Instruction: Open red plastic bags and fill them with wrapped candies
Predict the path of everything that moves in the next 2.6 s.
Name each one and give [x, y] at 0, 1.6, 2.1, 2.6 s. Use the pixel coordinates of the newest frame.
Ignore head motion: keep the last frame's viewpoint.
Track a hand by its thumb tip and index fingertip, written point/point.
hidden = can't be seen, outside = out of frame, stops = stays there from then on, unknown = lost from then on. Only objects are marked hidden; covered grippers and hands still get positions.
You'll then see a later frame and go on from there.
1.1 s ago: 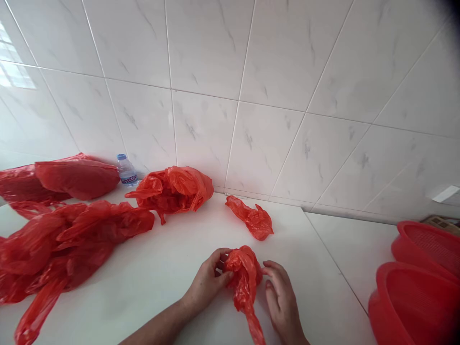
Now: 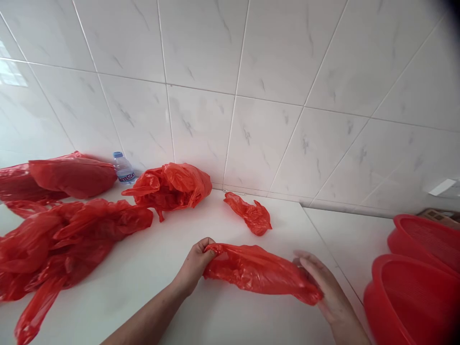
red plastic bag: [259, 271] [241, 282] [248, 288] [245, 290]
left hand: [218, 252]/[214, 256] [217, 295]/[237, 277] unknown
right hand: [302, 257]/[296, 258] [272, 269]/[267, 261] [270, 275]/[269, 261] [260, 291]/[254, 272]

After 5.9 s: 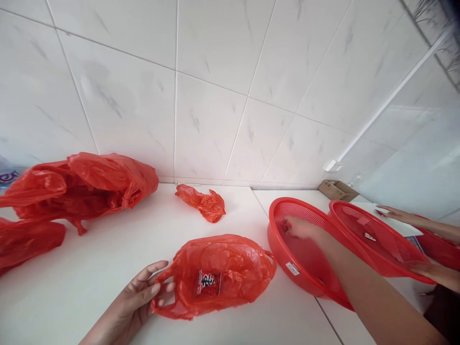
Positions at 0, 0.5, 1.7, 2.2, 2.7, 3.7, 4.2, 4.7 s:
red plastic bag: [219, 275] [221, 274] [216, 276] [220, 274] [218, 275] [212, 279] [212, 267] [204, 245]
left hand: [163, 282]/[166, 264] [165, 282]/[168, 265] [164, 283]/[168, 262] [164, 284]/[168, 264] [164, 287]/[170, 266] [166, 291]/[172, 268] [133, 223]/[123, 200] [80, 209]/[74, 186]

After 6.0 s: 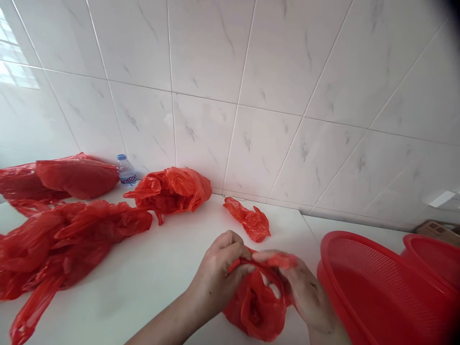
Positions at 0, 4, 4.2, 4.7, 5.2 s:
red plastic bag: [257, 299] [99, 268] stops
red plastic bag: [251, 220] [251, 220] [251, 220] [230, 241] [219, 250]
left hand: [248, 263]/[251, 269] [130, 262]/[132, 236] [172, 265]/[182, 250] [225, 250]/[210, 227] [213, 251]/[215, 255]
right hand: [283, 257]/[254, 260] [254, 280]/[253, 273] [251, 256]/[260, 239] [252, 265]/[245, 265] [252, 261]/[245, 264]

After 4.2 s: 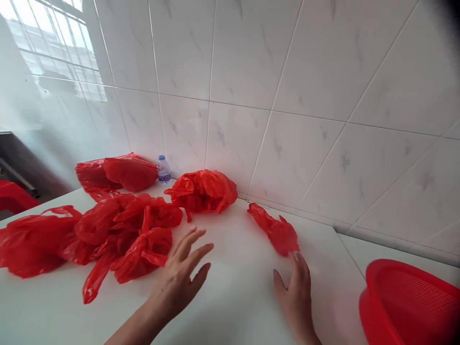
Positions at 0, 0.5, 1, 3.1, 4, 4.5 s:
red plastic bag: [277, 231] [255, 248] [244, 256] [256, 282] [257, 294] [258, 301]
left hand: [203, 262]/[212, 249] [251, 257]/[236, 230] [240, 256]/[241, 260] outside [216, 260]/[235, 241] [237, 290]/[249, 286]
right hand: [278, 269]/[289, 252] [278, 278]/[271, 277] [280, 274]/[272, 276] [283, 291]/[265, 274] unknown

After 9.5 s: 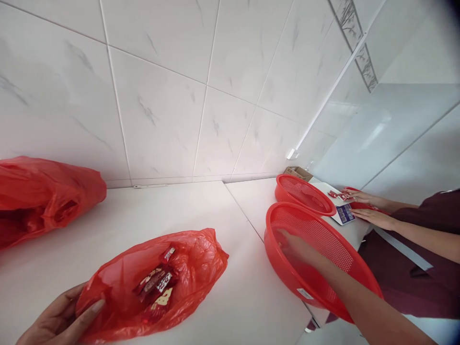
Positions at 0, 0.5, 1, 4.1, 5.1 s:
red plastic bag: hidden hidden [167, 282] [152, 261] [132, 299]

